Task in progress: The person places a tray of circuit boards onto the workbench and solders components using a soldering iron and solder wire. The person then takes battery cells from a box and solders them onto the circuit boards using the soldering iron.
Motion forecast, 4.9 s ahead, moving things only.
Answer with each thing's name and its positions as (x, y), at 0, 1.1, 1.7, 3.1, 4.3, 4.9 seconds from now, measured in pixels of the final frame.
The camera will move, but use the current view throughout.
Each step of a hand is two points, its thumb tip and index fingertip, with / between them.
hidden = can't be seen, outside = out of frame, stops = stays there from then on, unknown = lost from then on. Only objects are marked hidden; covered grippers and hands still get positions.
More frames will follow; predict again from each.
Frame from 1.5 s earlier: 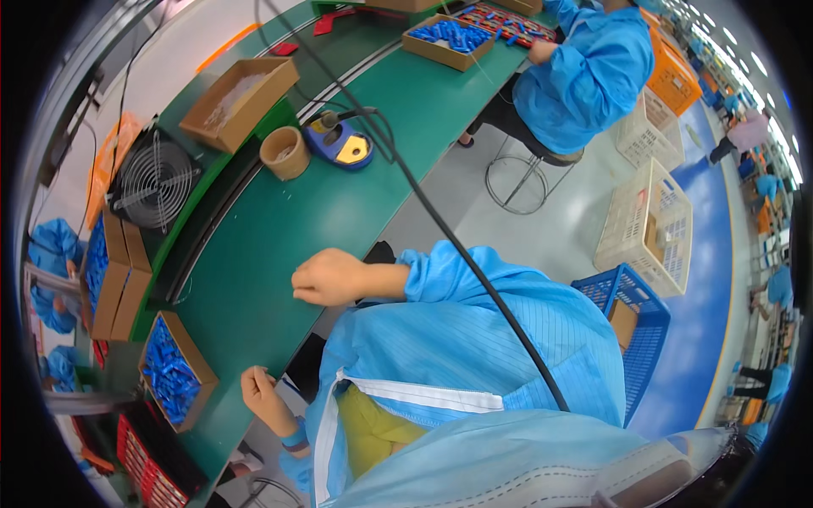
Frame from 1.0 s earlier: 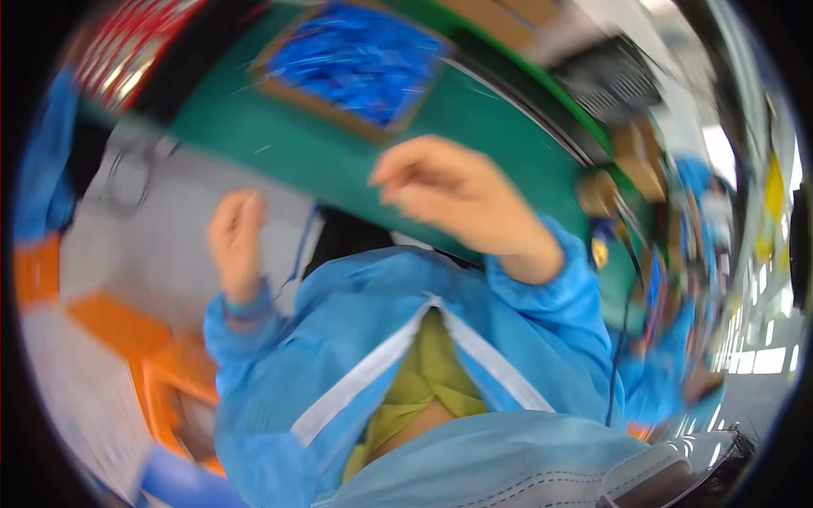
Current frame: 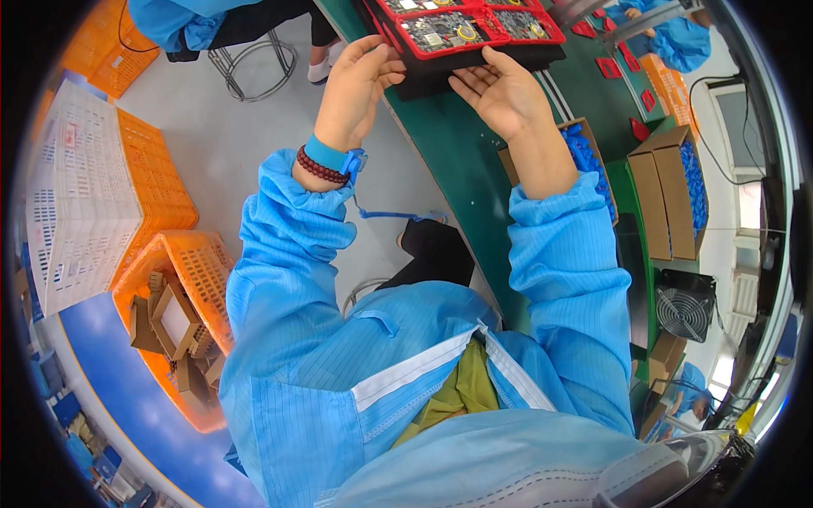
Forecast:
stack of trays of red-cased circuit boards: (464, 19) (489, 63) (524, 229) (564, 443) (587, 411) (592, 408)
left hand: (379, 44)/(390, 37) outside (351, 52)/(424, 82) (589, 362)/(583, 372) (556, 394)/(551, 395) (556, 410)/(544, 416)
right hand: (488, 47)/(476, 52) (586, 164)/(575, 140) (621, 325)/(612, 284) (538, 477)/(550, 455) (586, 441)/(586, 424) (572, 452)/(571, 437)

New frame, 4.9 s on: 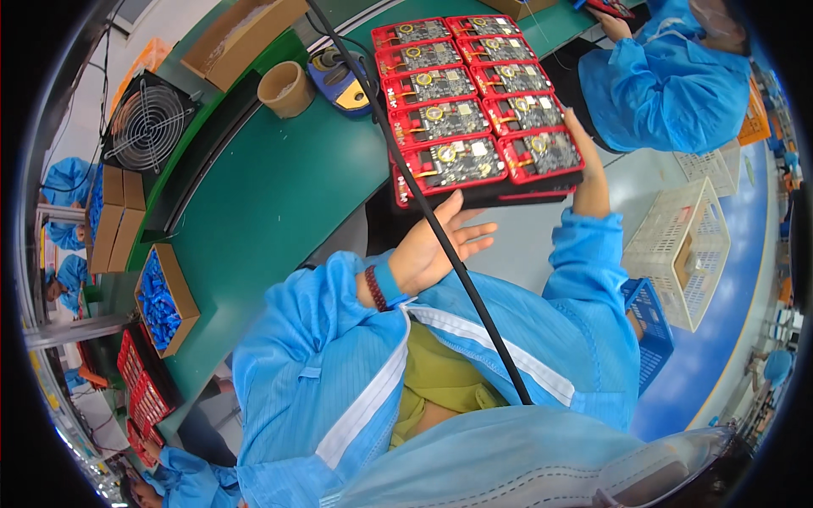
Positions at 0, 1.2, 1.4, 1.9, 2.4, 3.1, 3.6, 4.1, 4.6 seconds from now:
stack of trays of red-cased circuit boards: (476, 102) (421, 47) stops
tray of red-cased circuit boards: (142, 384) (142, 384) (142, 384) (142, 384) (136, 394) (137, 381) (154, 392) (225, 329) (231, 281)
left hand: (453, 193)/(476, 195) (254, 318)/(272, 307) (197, 392)/(203, 381) (169, 414)/(170, 410) (157, 418)/(159, 408) (153, 436)/(141, 412) (142, 442)/(135, 416) (178, 388)/(179, 368) (206, 361)/(206, 347)
right hand: (564, 114)/(543, 113) (554, 104)/(538, 105) (481, 182)/(473, 193) (163, 374)/(174, 375) (142, 377)/(152, 374) (138, 371)/(136, 360) (147, 342)/(146, 325) (289, 218)/(277, 237) (298, 134)/(267, 159)

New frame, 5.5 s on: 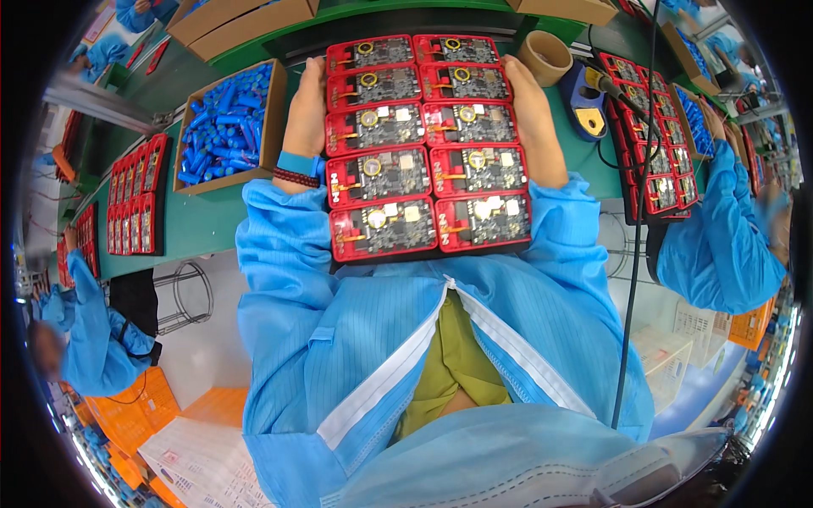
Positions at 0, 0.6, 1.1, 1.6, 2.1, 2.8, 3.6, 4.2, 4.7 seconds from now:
soldering iron: (620, 95) (620, 95) (620, 95) (620, 95) (620, 95) (623, 109) (526, 52) (510, 53) (510, 54)
solder wire: hidden hidden (297, 54) (336, 75) (294, 131) (252, 183) (360, 55) (383, 53) (380, 53)
left hand: (314, 63)/(330, 56) (333, 52)/(339, 45) (317, 68)/(316, 66) (396, 131)/(404, 122) (384, 169)/(388, 166) (307, 179)/(306, 180) (355, 59)/(349, 60) (375, 55)/(370, 55) (373, 54)/(368, 55)
right hand: (510, 61)/(501, 57) (474, 46)/(472, 35) (485, 36)/(479, 33) (436, 130)/(434, 100) (485, 166)/(495, 163) (625, 105)/(618, 96) (529, 40)/(509, 39) (496, 41)/(488, 46) (492, 43)/(485, 47)

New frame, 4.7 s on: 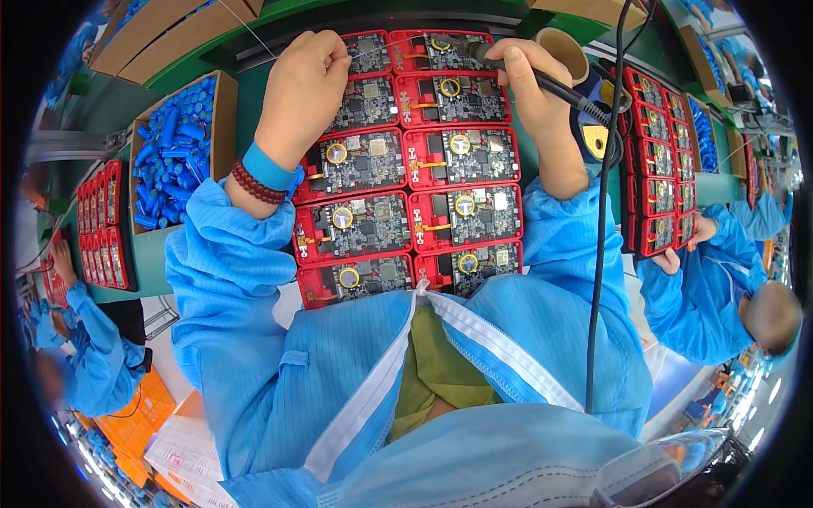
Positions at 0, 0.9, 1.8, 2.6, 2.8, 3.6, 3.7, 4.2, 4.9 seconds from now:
soldering iron: (527, 72) (527, 73) (545, 121) (532, 121) (535, 122) (545, 185) (543, 184) (537, 182) (560, 209)
solder wire: (353, 57) (363, 52) (364, 96) (372, 95) (372, 96) (384, 148) (387, 149) (390, 147) (388, 155)
left hand: (344, 59)/(338, 61) (353, 53)/(347, 54) (355, 99)/(349, 98) (362, 95)/(354, 94) (363, 96)/(356, 95) (370, 153)/(367, 150) (374, 150)/(371, 148) (378, 147)/(375, 146) (374, 159)/(371, 157)
right hand: (504, 53)/(492, 54) (505, 55)/(493, 55) (541, 107)/(527, 106) (525, 106)/(507, 106) (531, 106)/(513, 105) (544, 179)/(533, 175) (540, 178)/(527, 175) (532, 176)/(520, 172) (569, 204)/(553, 199)

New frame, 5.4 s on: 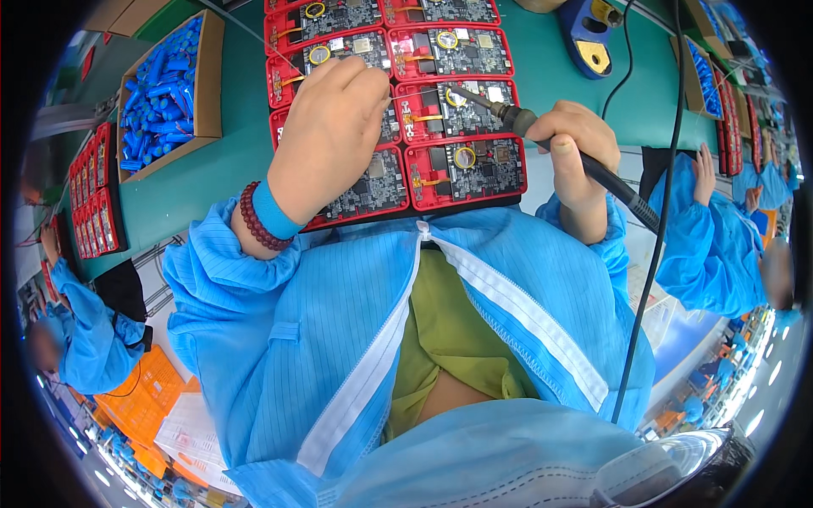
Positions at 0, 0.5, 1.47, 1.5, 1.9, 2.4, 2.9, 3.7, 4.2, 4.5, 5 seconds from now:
soldering iron: (554, 142) (547, 138) (563, 212) (561, 212) (551, 209) (551, 211) (554, 205) (407, 198) (404, 200) (405, 200) (407, 122)
solder wire: (394, 98) (394, 95) (402, 171) (404, 170) (409, 166) (415, 164) (365, 159) (288, 197) (294, 196) (293, 193) (283, 130)
left hand: (379, 99)/(375, 95) (380, 95)/(374, 92) (385, 179)/(383, 177) (390, 179)/(389, 178) (395, 176)/(394, 174) (401, 169)/(401, 167) (353, 170)/(355, 158) (282, 203)/(276, 203) (286, 200)/(280, 200) (287, 198)/(282, 195) (275, 138)/(270, 136)
right hand: (545, 137)/(537, 132) (532, 132)/(528, 127) (567, 232)/(556, 206) (565, 235)/(554, 208) (540, 215)/(536, 199) (543, 215)/(538, 201) (573, 228)/(552, 198) (399, 210)/(400, 190) (402, 213)/(400, 194) (406, 222)/(405, 195) (404, 125)/(399, 114)

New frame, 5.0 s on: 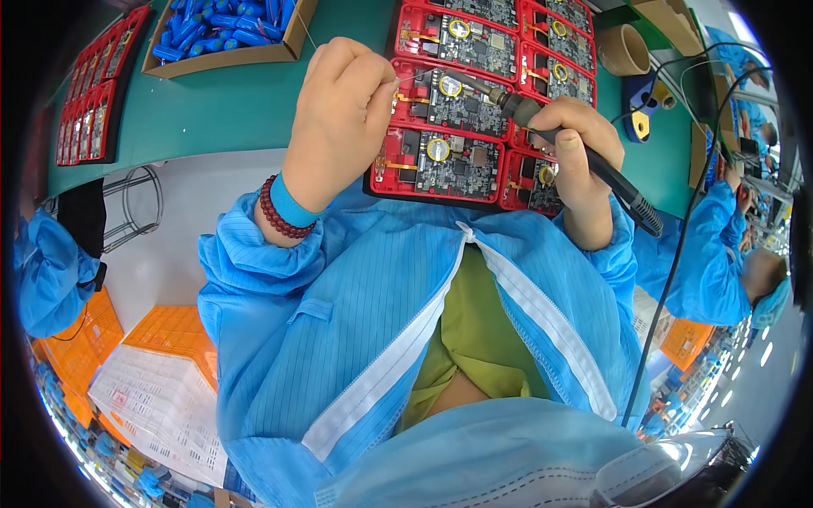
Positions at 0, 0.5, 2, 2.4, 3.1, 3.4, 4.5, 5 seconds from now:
soldering iron: (549, 131) (539, 126) (547, 64) (546, 65) (623, 63) (561, 7) (546, 11) (622, 31)
solder wire: (401, 80) (397, 84) (418, 19) (425, 20) outside outside outside outside
left hand: (387, 83)/(385, 79) (383, 87)/(381, 83) (408, 22)/(406, 15) (414, 18)/(410, 15) outside outside outside outside
right hand: (550, 133)/(539, 120) (535, 131)/(527, 118) (545, 57)/(530, 53) (542, 58)/(530, 52) (638, 69)/(611, 53) outside outside (639, 26)/(612, 13)

